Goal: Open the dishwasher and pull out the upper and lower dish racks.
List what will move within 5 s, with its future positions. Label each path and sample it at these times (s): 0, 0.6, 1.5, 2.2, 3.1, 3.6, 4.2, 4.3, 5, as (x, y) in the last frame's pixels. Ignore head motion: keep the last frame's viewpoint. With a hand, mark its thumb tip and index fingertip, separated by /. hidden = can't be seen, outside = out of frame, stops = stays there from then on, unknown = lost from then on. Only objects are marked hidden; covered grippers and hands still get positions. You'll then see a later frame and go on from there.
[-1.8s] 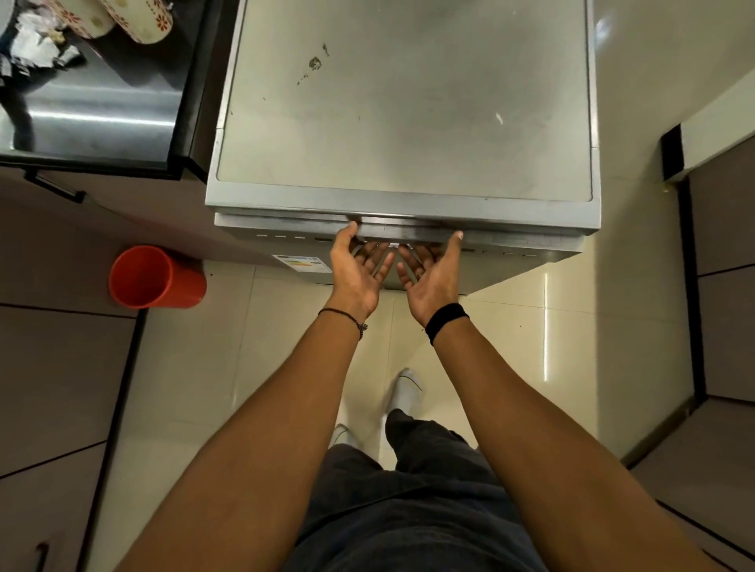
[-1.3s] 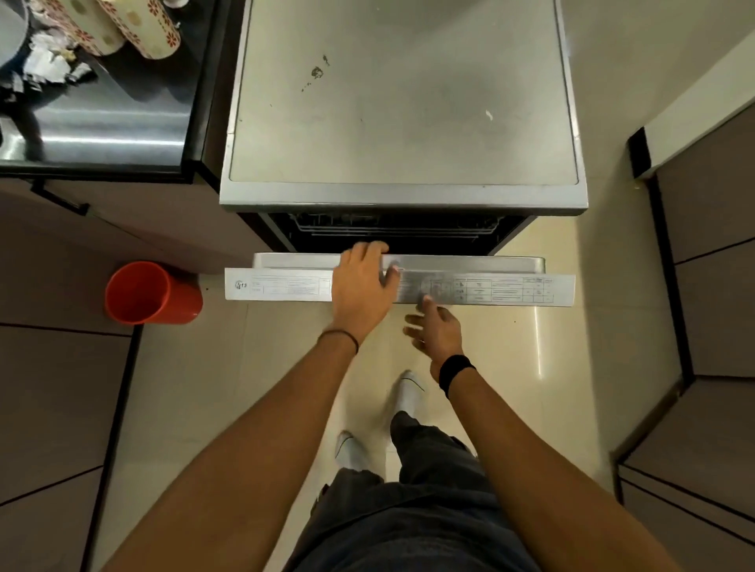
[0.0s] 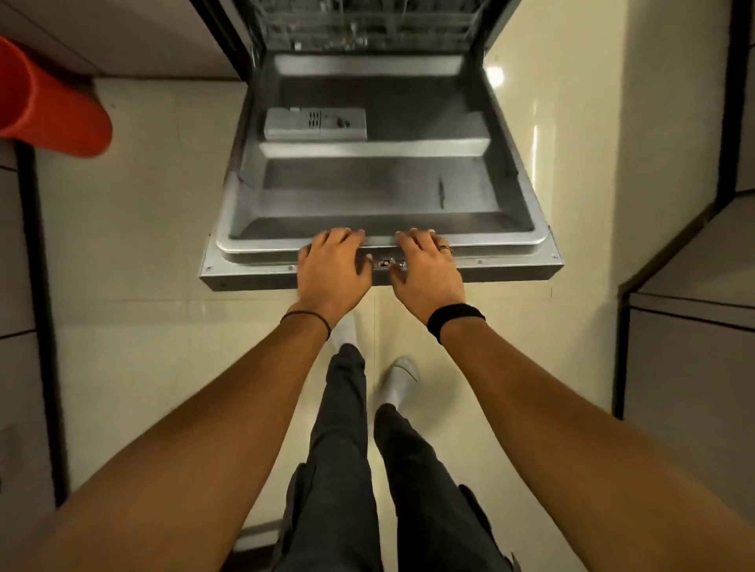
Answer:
silver dishwasher door: (377, 171) (374, 223) (374, 198) stops
lower wire dish rack: (368, 26) (368, 26) (368, 26) (368, 26) outside (372, 150) stops
left hand: (366, 257)/(359, 233) (367, 305)/(360, 282) (366, 197)/(350, 149) (360, 18)/outside (357, 74)/(365, 78) (361, 213)/(367, 219) (367, 237)/(373, 238) (368, 209)/(377, 210) outside
right hand: (391, 265)/(401, 233) (383, 307)/(385, 288) (403, 193)/(416, 156) (383, 18)/outside (391, 104)/(391, 81) (388, 240)/(392, 222) (398, 258)/(403, 235) (401, 230)/(405, 210) outside

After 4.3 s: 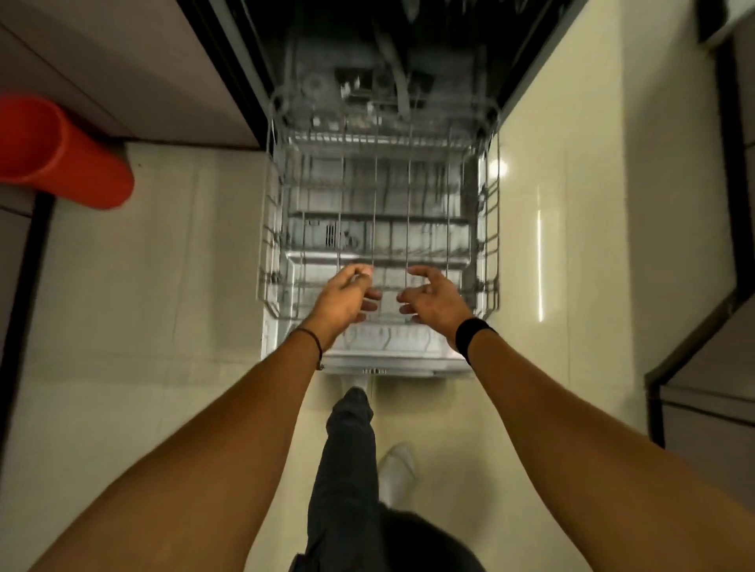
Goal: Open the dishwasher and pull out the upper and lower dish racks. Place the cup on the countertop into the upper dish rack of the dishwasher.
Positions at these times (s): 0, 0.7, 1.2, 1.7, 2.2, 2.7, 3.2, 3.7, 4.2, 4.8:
upper wire dish rack: hidden outside outside (389, 12) (392, 47) (387, 126) (404, 123) stops
left hand: (368, 269)/(379, 271) outside outside (335, 44)/(371, 81) (337, 113)/(368, 160) (320, 252)/(352, 287) (286, 224)/(316, 225) unknown
right hand: (403, 294)/(409, 274) outside outside (411, 118)/(426, 87) (420, 189)/(432, 159) (409, 322)/(422, 290) (418, 279)/(436, 242) unknown

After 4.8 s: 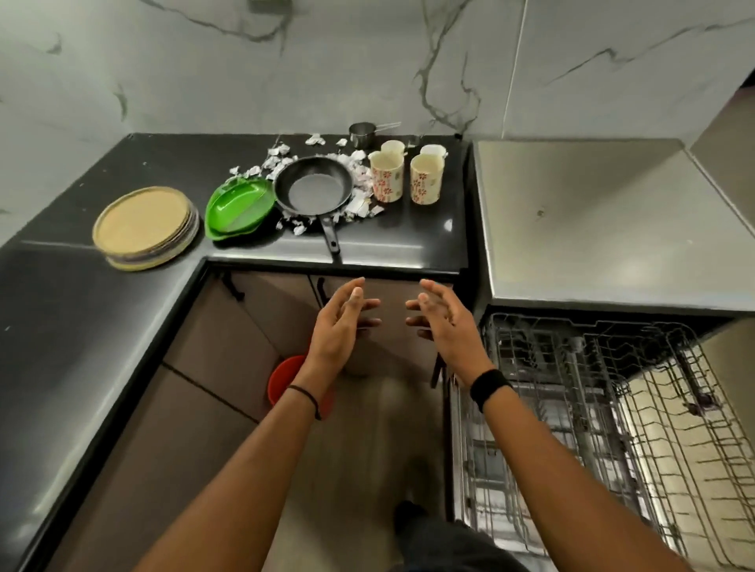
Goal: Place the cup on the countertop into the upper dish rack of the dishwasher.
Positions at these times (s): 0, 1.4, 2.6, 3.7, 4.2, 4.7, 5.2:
cream mug with red flowers: (426, 178) (435, 167) (608, 373) (544, 349) (550, 342) stops
left hand: (357, 293)/(365, 281) (420, 173)/(419, 156) (596, 384)/(605, 357) (542, 339)/(524, 344) (550, 349)/(537, 343) (579, 338)/(578, 337) (508, 209)/(512, 206)
right hand: (423, 298)/(421, 284) (420, 177)/(451, 165) (609, 381)/(624, 399) (552, 346)/(549, 349) (563, 358)/(559, 365) (625, 359)/(614, 355) (555, 216)/(550, 215)

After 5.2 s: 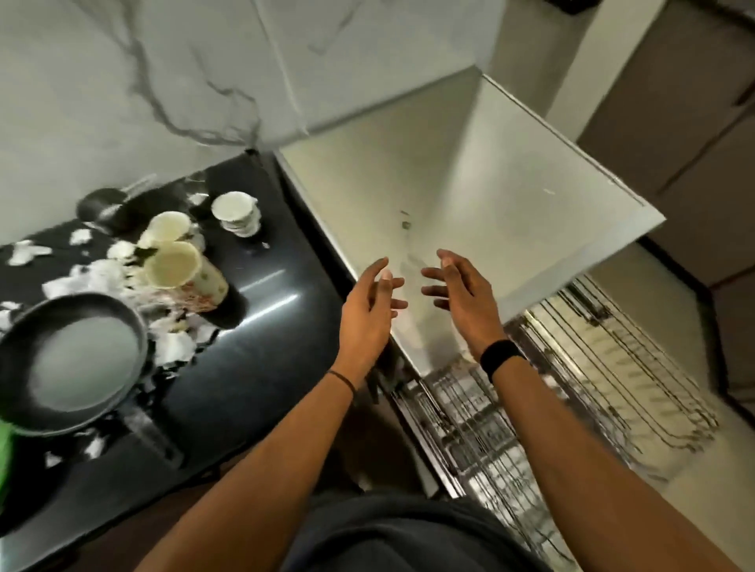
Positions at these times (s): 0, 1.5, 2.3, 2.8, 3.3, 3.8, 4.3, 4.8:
cream mug with red flowers: (186, 277) (400, 284) (536, 368) (491, 386) (491, 381) (501, 381) stops
left hand: (386, 273)/(386, 258) (375, 277)/(382, 258) (556, 378)/(528, 346) (493, 386)/(479, 373) (479, 380)/(472, 379) (511, 385)/(504, 377) (515, 348)/(513, 339) (351, 259)/(360, 252)
right hand: (446, 261)/(435, 252) (385, 277)/(411, 257) (548, 383)/(554, 375) (504, 388)/(507, 374) (503, 385)/(510, 381) (542, 388)/(537, 386) (585, 363)/(568, 352) (415, 257)/(405, 251)

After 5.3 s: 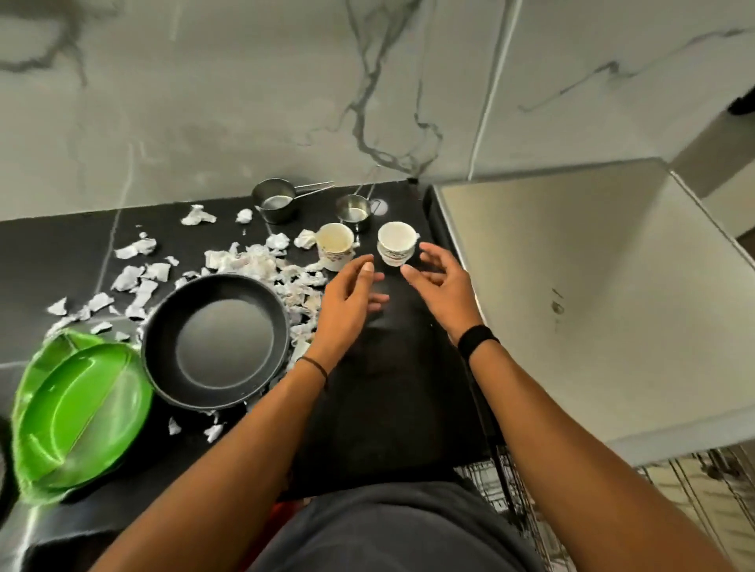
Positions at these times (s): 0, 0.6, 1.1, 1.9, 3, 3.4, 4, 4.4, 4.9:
small white teacup with patterned band: (396, 243) (411, 247) (569, 348) (711, 568) (582, 546) stops
left hand: (368, 266)/(374, 258) (372, 258)/(374, 246) (552, 352)/(563, 328) outside (613, 554)/(592, 546) outside (610, 452)/(607, 438) (443, 313)/(452, 304) (309, 248)/(312, 241)
right hand: (402, 271)/(418, 248) (392, 259)/(419, 237) (549, 363)/(594, 345) outside (630, 561)/(628, 560) outside (693, 501)/(675, 475) (502, 334)/(506, 314) (339, 269)/(349, 235)

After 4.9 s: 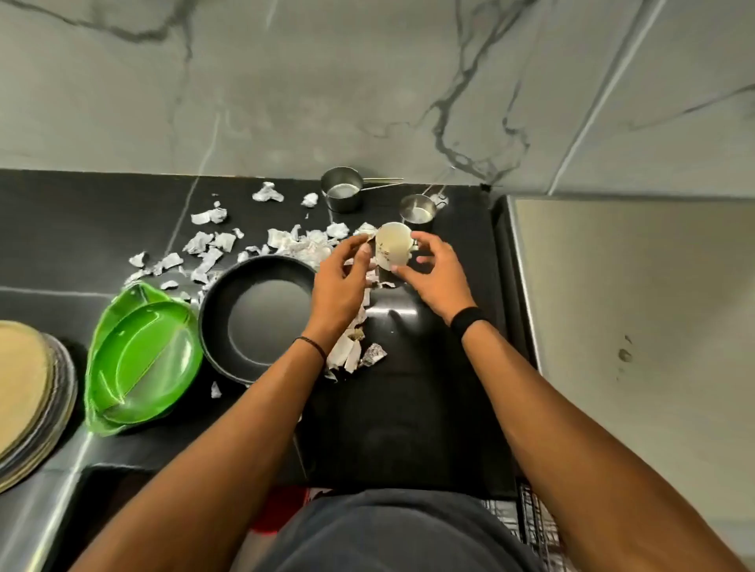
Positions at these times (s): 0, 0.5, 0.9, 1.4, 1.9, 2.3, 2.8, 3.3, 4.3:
small white floral teacup: (393, 245) (403, 244) (466, 295) (708, 534) outside outside outside outside hidden
left hand: (367, 247)/(371, 239) (374, 255)/(368, 239) (461, 316)/(464, 278) (725, 568)/(705, 506) outside outside outside outside (610, 533)/(612, 518)
right hand: (393, 271)/(409, 237) (389, 252)/(413, 226) (455, 303)/(484, 280) (745, 553)/outside outside outside outside outside outside/(680, 567)

